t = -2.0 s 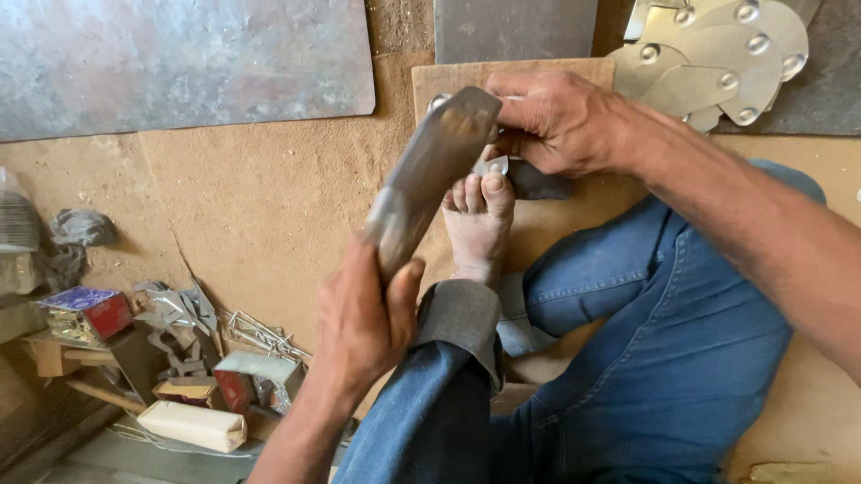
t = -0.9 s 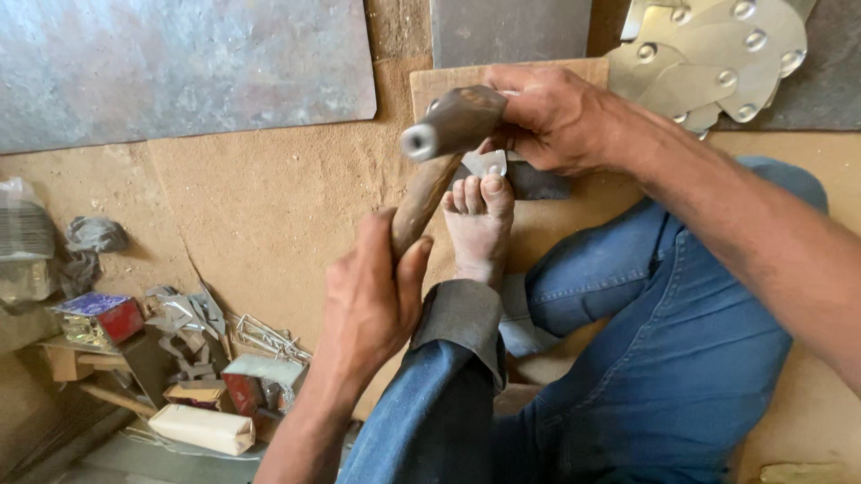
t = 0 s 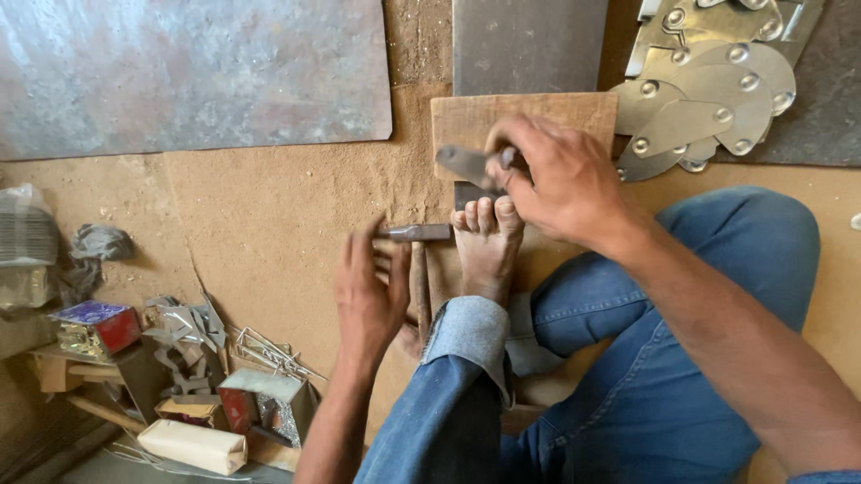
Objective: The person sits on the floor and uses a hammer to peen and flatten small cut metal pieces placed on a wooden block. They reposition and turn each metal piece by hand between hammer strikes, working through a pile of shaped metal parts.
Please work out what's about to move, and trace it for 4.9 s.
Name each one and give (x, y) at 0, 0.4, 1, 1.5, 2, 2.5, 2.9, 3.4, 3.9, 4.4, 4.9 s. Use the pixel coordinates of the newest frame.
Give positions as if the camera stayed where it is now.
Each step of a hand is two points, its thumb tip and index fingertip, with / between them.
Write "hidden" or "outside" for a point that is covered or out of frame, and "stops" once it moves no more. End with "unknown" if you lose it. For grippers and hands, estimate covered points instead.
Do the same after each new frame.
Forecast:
hammer with wooden handle: (420, 269) (420, 269) (420, 269) (416, 261) (392, 255) (449, 220) (455, 241) (451, 207) (447, 196) (450, 189) (436, 214)
small steel punch: (511, 159) (602, 134) (594, 166) (517, 170) (495, 160) hidden hidden hidden hidden hidden hidden
small dimpled metal plate: (468, 164) (485, 163) (510, 155) (494, 183) stops
left hand: (409, 254)/(385, 223) (458, 187)/(453, 167) (485, 183)/(463, 186) (429, 272)/(400, 251) (403, 308)/(389, 286) (437, 290)/(414, 257) (441, 284)/(412, 254) (438, 280)/(415, 255) (441, 271)/(414, 247) (446, 264)/(417, 245) (435, 284)/(413, 259)
right hand: (499, 171)/(499, 145) (548, 161)/(564, 96) (552, 184)/(589, 126) (505, 176)/(494, 168) (495, 161)/(488, 158) (510, 178)/(482, 167) (500, 192)/(483, 168) (507, 169)/(481, 161) (506, 165)/(483, 147) (504, 163)/(487, 151) (498, 173)/(478, 166)

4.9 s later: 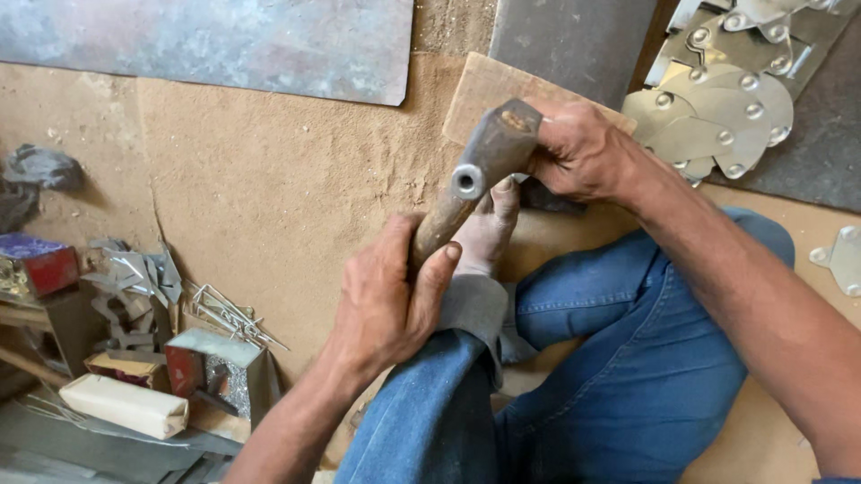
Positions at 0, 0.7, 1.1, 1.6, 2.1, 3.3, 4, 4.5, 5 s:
hammer with wooden handle: (464, 188) (481, 208) (478, 176) (480, 166) (480, 162) (406, 274) (391, 222) (474, 242) (439, 237)
small steel punch: hidden hidden hidden hidden hidden (573, 138) (533, 155) (565, 147) (586, 140)
small dimpled metal plate: (522, 167) (522, 167) (522, 167) (522, 167) (522, 167) (533, 151) (514, 160) stops
left hand: (449, 260)/(426, 232) (455, 249)/(432, 216) (458, 245)/(436, 217) (461, 237)/(432, 211) (462, 232)/(434, 207) (458, 144)/(453, 111) (397, 270)/(397, 269) (413, 296)/(409, 258) (419, 279)/(409, 259)
right hand: (518, 160)/(500, 150) (528, 150)/(506, 147) (525, 153)/(505, 141) (518, 145)/(500, 140) (510, 140)/(499, 135) (558, 137)/(567, 123) (513, 162)/(512, 147) (546, 163)/(536, 149) (566, 155)/(562, 144)

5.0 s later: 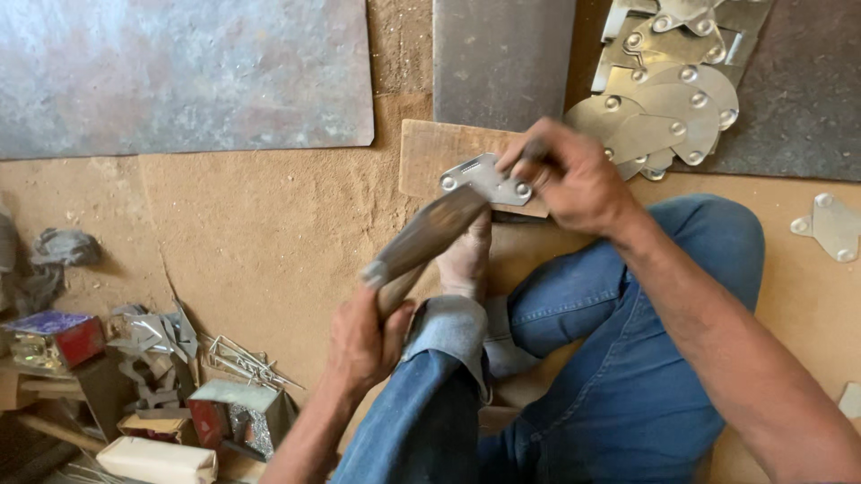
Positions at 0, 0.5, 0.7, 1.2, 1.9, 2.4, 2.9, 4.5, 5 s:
hammer with wooden handle: (410, 262) (367, 269) (366, 271) (370, 271) (381, 277) (385, 282) (391, 289) hidden hidden
small steel punch: (533, 153) (490, 202) (768, 237) (706, 187) (649, 142) (665, 218) (559, 188) (578, 112) (535, 109)
wooden block: (478, 164) (478, 164) (478, 164) (478, 164) (478, 164) (478, 164) (485, 148) hidden hidden
small dimpled metal plate: (487, 180) (465, 188) (730, 203) (839, 234) (810, 214) stops
small dimpled metal plate: (642, 136) (642, 136) (642, 136) (642, 136) (638, 135) (559, 205) (452, 170) hidden hidden
left hand: (403, 303)/(392, 285) (391, 308)/(388, 309) (397, 300)/(394, 295) (394, 303)/(389, 288) (387, 330)/(381, 315) (430, 270)/(416, 220) (446, 170)/(433, 146) (463, 128)/(435, 83) unknown
right hand: (518, 170)/(511, 160) (510, 206)/(505, 180) (723, 213)/(736, 207) (846, 280)/(849, 246) (671, 135)/(650, 95) (601, 223)/(602, 212) (520, 209)/(527, 145) (516, 73)/(534, 91) unknown

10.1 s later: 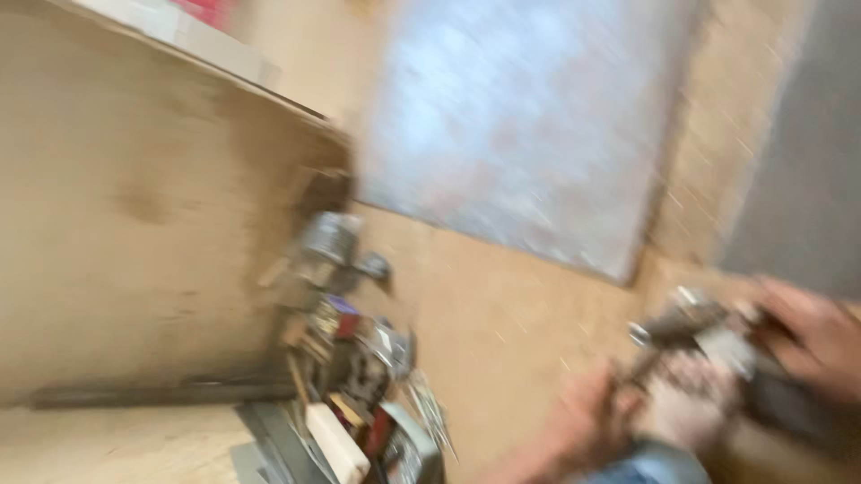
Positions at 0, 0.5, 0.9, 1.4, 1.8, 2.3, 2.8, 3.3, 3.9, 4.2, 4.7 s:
hammer with wooden handle: (652, 352) (648, 343) (648, 346) (644, 362) (623, 373) (621, 425) (689, 365) (674, 367) (684, 350) (680, 346) (687, 344)
small steel punch: hidden hidden hidden (766, 317) (752, 345) hidden hidden hidden hidden hidden hidden
left hand: (634, 395)/(622, 382) (639, 385)/(619, 382) (634, 389)/(616, 378) (632, 406)/(621, 394) (619, 418)/(616, 382) (641, 447)/(627, 420) (647, 418)/(631, 391) (648, 412)/(640, 397) (645, 405)/(628, 376) stops
right hand: (735, 326)/(723, 300) (706, 325)/(697, 308) (710, 328)/(695, 303) (749, 329)/(752, 322) (745, 359)/(730, 337) (751, 358)/(723, 337) (746, 357)/(725, 336) (743, 359)/(724, 335) (735, 353)/(731, 331) (736, 351)/(731, 334) (741, 348)/(739, 329)

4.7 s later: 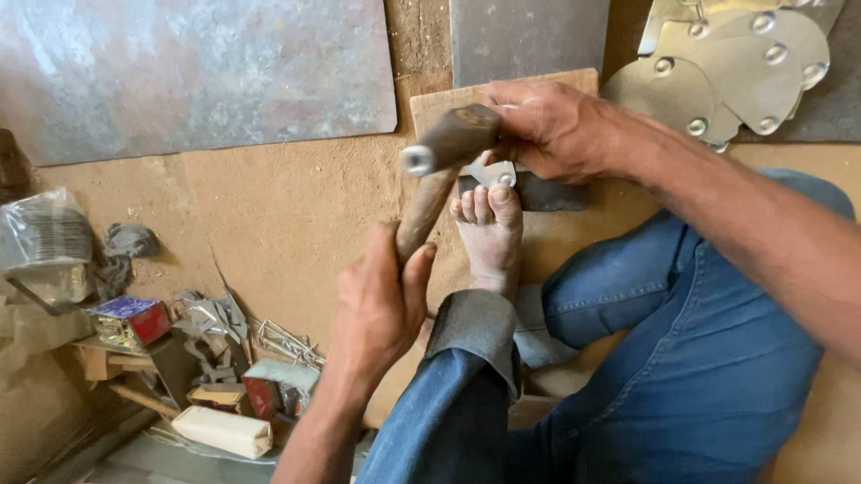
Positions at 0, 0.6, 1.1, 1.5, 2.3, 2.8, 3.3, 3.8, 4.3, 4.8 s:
hammer with wooden handle: (433, 181) (417, 190) (412, 252) (409, 300) (409, 300) (410, 247) (384, 270) (433, 226) (438, 262) (431, 219)
small steel punch: hidden hidden (499, 142) (529, 172) (573, 159) (534, 141) (492, 153) hidden hidden hidden
wooden block: (504, 121) (504, 121) (504, 121) (504, 121) (500, 128) (487, 125) stops
small dimpled metal plate: (490, 168) (490, 168) (465, 147) (463, 178) (510, 149) (489, 168) (489, 168) hidden hidden hidden
left hand: (421, 262)/(398, 237) (415, 266)/(404, 259) (427, 276)/(408, 274) (452, 192)/(458, 174) (482, 178)/(475, 178) (423, 262)/(396, 245) (399, 313)/(387, 295) (430, 297)/(404, 260) (420, 295)/(400, 250) (431, 280)/(403, 254)
right hand: (481, 158)/(470, 141) (484, 143)/(473, 125) (488, 159)/(497, 120) (499, 181)/(484, 155) (537, 178)/(564, 108) (519, 147)/(508, 146) (491, 160)/(480, 148) (501, 180)/(476, 153) (498, 173)/(473, 165) (497, 156)/(471, 152)

